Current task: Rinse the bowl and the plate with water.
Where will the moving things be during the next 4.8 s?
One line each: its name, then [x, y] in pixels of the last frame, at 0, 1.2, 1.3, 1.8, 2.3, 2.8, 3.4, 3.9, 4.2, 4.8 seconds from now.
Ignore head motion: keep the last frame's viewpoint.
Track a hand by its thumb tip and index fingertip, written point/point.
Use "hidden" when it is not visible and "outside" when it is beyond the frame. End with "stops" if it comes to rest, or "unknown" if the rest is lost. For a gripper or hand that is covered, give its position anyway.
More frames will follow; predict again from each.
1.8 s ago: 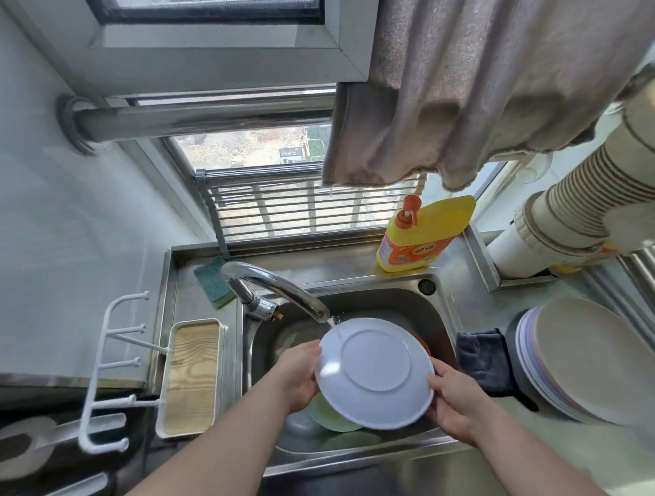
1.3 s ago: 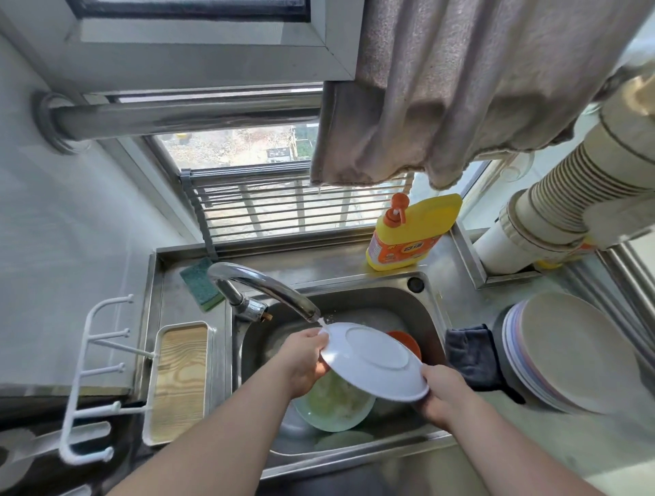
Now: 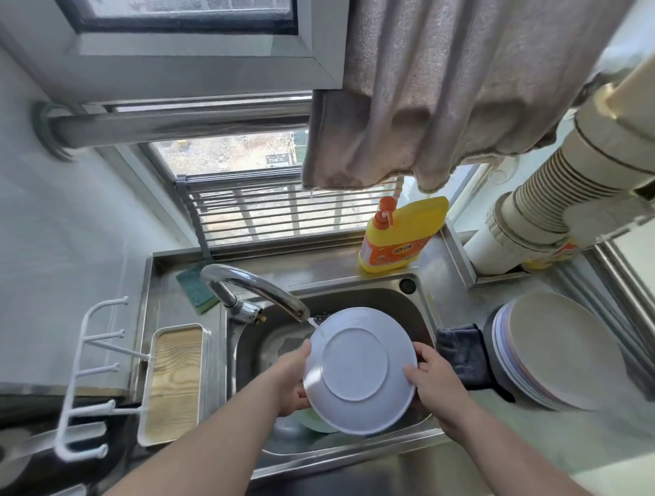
white plate: [360, 370] [315, 348] [328, 347] [346, 370] [332, 375] [373, 379] [482, 343] [527, 344] [531, 348] [561, 350]
light green plate: [316, 420] [316, 420] [316, 420] [316, 420] [316, 420] [316, 420] [316, 420] [316, 420] [316, 420] [354, 372]
left hand: [313, 339]/[326, 360] [265, 351]/[283, 354] [272, 349]/[303, 353] [301, 354]/[313, 359] [283, 368]/[303, 382] [327, 385]/[347, 395] [451, 334]/[463, 338] [515, 323]/[514, 330] [522, 328]/[518, 325] [300, 402]/[292, 382]
right hand: [406, 369]/[400, 348] [366, 329]/[355, 330] [380, 325]/[367, 325] [389, 380]/[378, 372] [379, 366]/[367, 373] [427, 370]/[414, 371] [590, 346]/[573, 322] [639, 367]/[626, 355] [632, 361]/[631, 340] [376, 398]/[375, 400]

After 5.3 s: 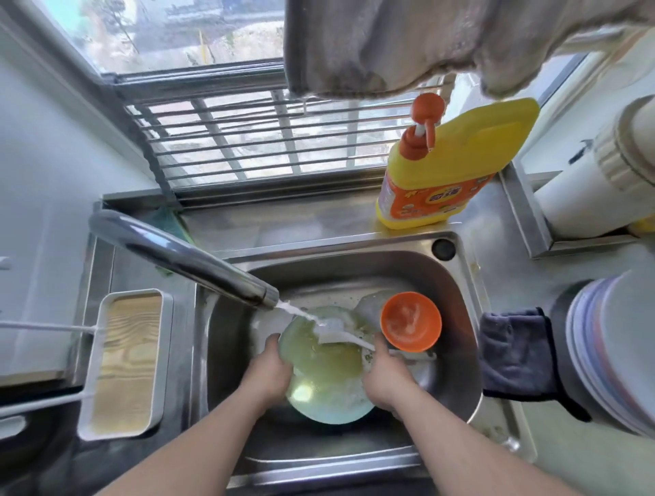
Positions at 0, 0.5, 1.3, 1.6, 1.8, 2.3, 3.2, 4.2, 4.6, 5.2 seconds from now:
light green plate: [330, 365] [313, 376] [297, 354] [351, 345] [369, 354] [311, 370] [366, 344] [329, 338] [347, 336] [276, 359]
left hand: [282, 362]/[282, 342] [255, 381]/[277, 395] [240, 343]/[252, 330] [256, 321]/[292, 338] [275, 331]/[307, 350] [241, 361]/[256, 336] [298, 331]/[331, 362] [264, 340]/[277, 318] [275, 315]/[315, 335] [207, 362]/[273, 378]
right hand: [373, 374]/[380, 328] [373, 372]/[367, 377] [352, 352]/[350, 318] [411, 342]/[408, 299] [434, 339]/[432, 311] [363, 393]/[352, 373] [430, 309]/[418, 277] [415, 348]/[395, 299] [397, 345]/[398, 336] [300, 327]/[294, 313]

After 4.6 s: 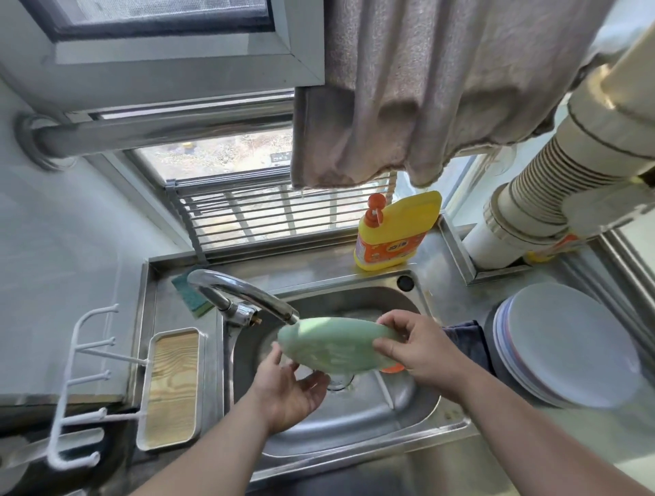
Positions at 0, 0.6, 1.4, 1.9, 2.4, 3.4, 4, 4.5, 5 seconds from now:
light green plate: [341, 344] [291, 369] [346, 343] [359, 371] [348, 353] [346, 382] [313, 364] [338, 367] [296, 362]
left hand: [288, 338]/[318, 352] [235, 382]/[286, 392] [282, 349]/[296, 351] [304, 372]/[315, 357] [275, 342]/[291, 343] [304, 388]/[315, 399] [272, 359]/[281, 366] [291, 355]/[308, 364] [240, 357]/[276, 368]
right hand: [372, 343]/[372, 336] [310, 339]/[304, 332] [386, 350]/[378, 349] [397, 385]/[383, 378] [397, 367]/[385, 365] [396, 366]/[385, 347] [362, 353]/[355, 342] [399, 378]/[384, 346] [323, 337]/[329, 343]

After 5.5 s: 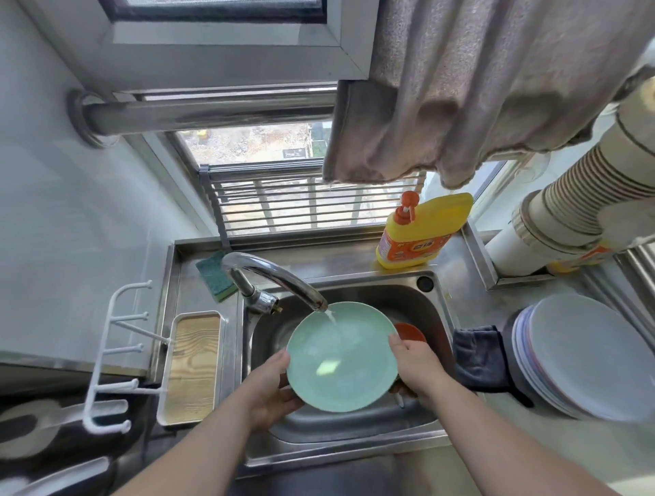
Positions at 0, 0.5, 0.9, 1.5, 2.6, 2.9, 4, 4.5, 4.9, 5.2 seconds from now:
light green plate: [343, 356] [320, 336] [336, 331] [347, 375] [484, 351] [587, 352] [596, 355] stops
small orange bowl: [408, 336] [408, 336] [408, 336] [408, 336] [408, 336] [408, 336] [407, 344] [396, 362] [350, 349] [338, 371]
left hand: [297, 353]/[305, 349] [279, 341]/[283, 318] [301, 371]/[308, 351] [304, 370]/[307, 368] [419, 356]/[433, 324] [525, 331]/[527, 300] [395, 354]/[380, 358] [388, 366]/[391, 354] [331, 332]/[344, 354] [324, 360]/[343, 392]
right hand: [394, 333]/[383, 358] [356, 369]/[354, 348] [383, 329]/[375, 306] [396, 368]/[389, 373] [552, 342]/[542, 325] [653, 358]/[642, 345] [433, 339]/[419, 322] [416, 340]/[406, 322] [361, 334]/[357, 350] [343, 340]/[347, 381]

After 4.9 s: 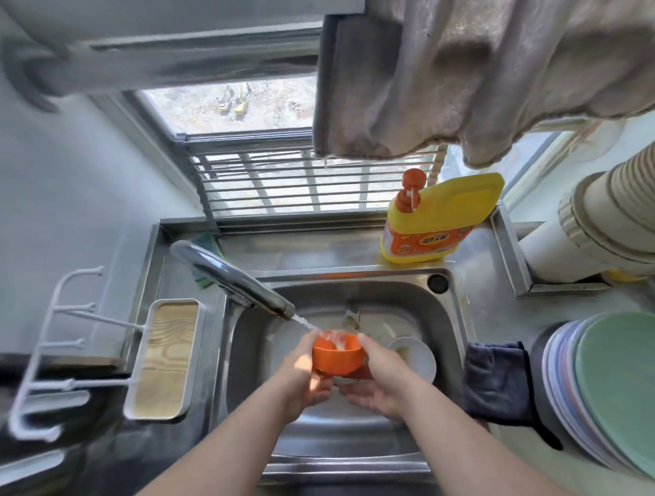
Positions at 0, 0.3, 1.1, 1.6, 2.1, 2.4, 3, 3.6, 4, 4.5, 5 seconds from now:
small orange bowl: [339, 354] [324, 377] [326, 341] [321, 327] [318, 345] [322, 350] [315, 332] [348, 344] [324, 352] [322, 337] [321, 344]
left hand: [317, 333]/[329, 360] [308, 363]/[323, 404] [301, 322]/[330, 340] [289, 320]/[306, 324] [280, 322]/[313, 340] [306, 327]/[327, 351] [290, 357]/[306, 319] [326, 359]/[341, 359] [295, 361]/[322, 368] [263, 364]/[270, 353] [271, 357]/[293, 326]
right hand: [351, 338]/[347, 355] [329, 344]/[332, 389] [316, 363]/[337, 299] [343, 365]/[357, 335] [337, 347]/[336, 341] [331, 344]/[324, 336] [355, 332]/[358, 308] [363, 345]/[360, 342] [330, 359]/[332, 345] [328, 353]/[324, 353] [337, 345]/[335, 357]

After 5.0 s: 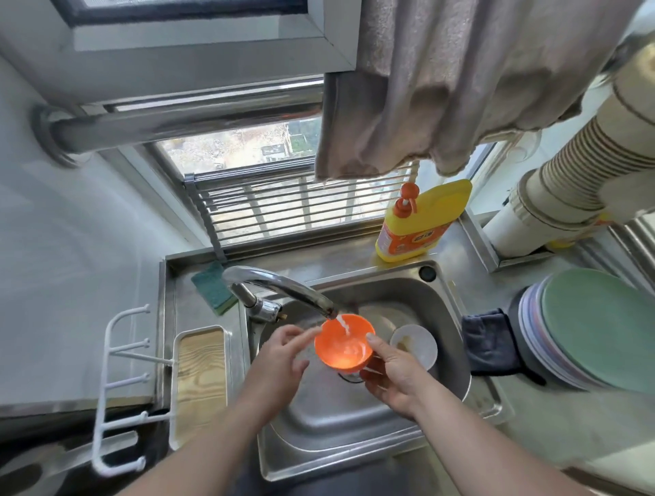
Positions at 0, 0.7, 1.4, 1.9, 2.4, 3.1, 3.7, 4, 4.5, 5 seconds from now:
small orange bowl: [344, 343] [331, 326] [334, 366] [344, 385] [394, 361] [496, 320] [593, 333] [609, 329] [615, 331] [615, 331]
small white bowl: [413, 348] [413, 348] [413, 348] [413, 348] [413, 348] [413, 348] [413, 348] [413, 348] [399, 354] [408, 346]
left hand: [307, 361]/[322, 330] [323, 316]/[332, 315] [322, 359]/[332, 360] [328, 406]/[339, 405] [380, 384]/[383, 389] [485, 312]/[493, 323] [579, 341]/[588, 324] [488, 336]/[493, 336] [394, 361]/[374, 369] [404, 366]/[393, 357]
right hand: [363, 338]/[361, 350] [423, 348]/[406, 365] [405, 360]/[393, 371] [358, 370]/[354, 391] [402, 368]/[402, 357] [535, 317]/[520, 319] [647, 326]/[639, 333] [642, 317]/[628, 302] [475, 344]/[462, 339] [431, 338]/[417, 323]

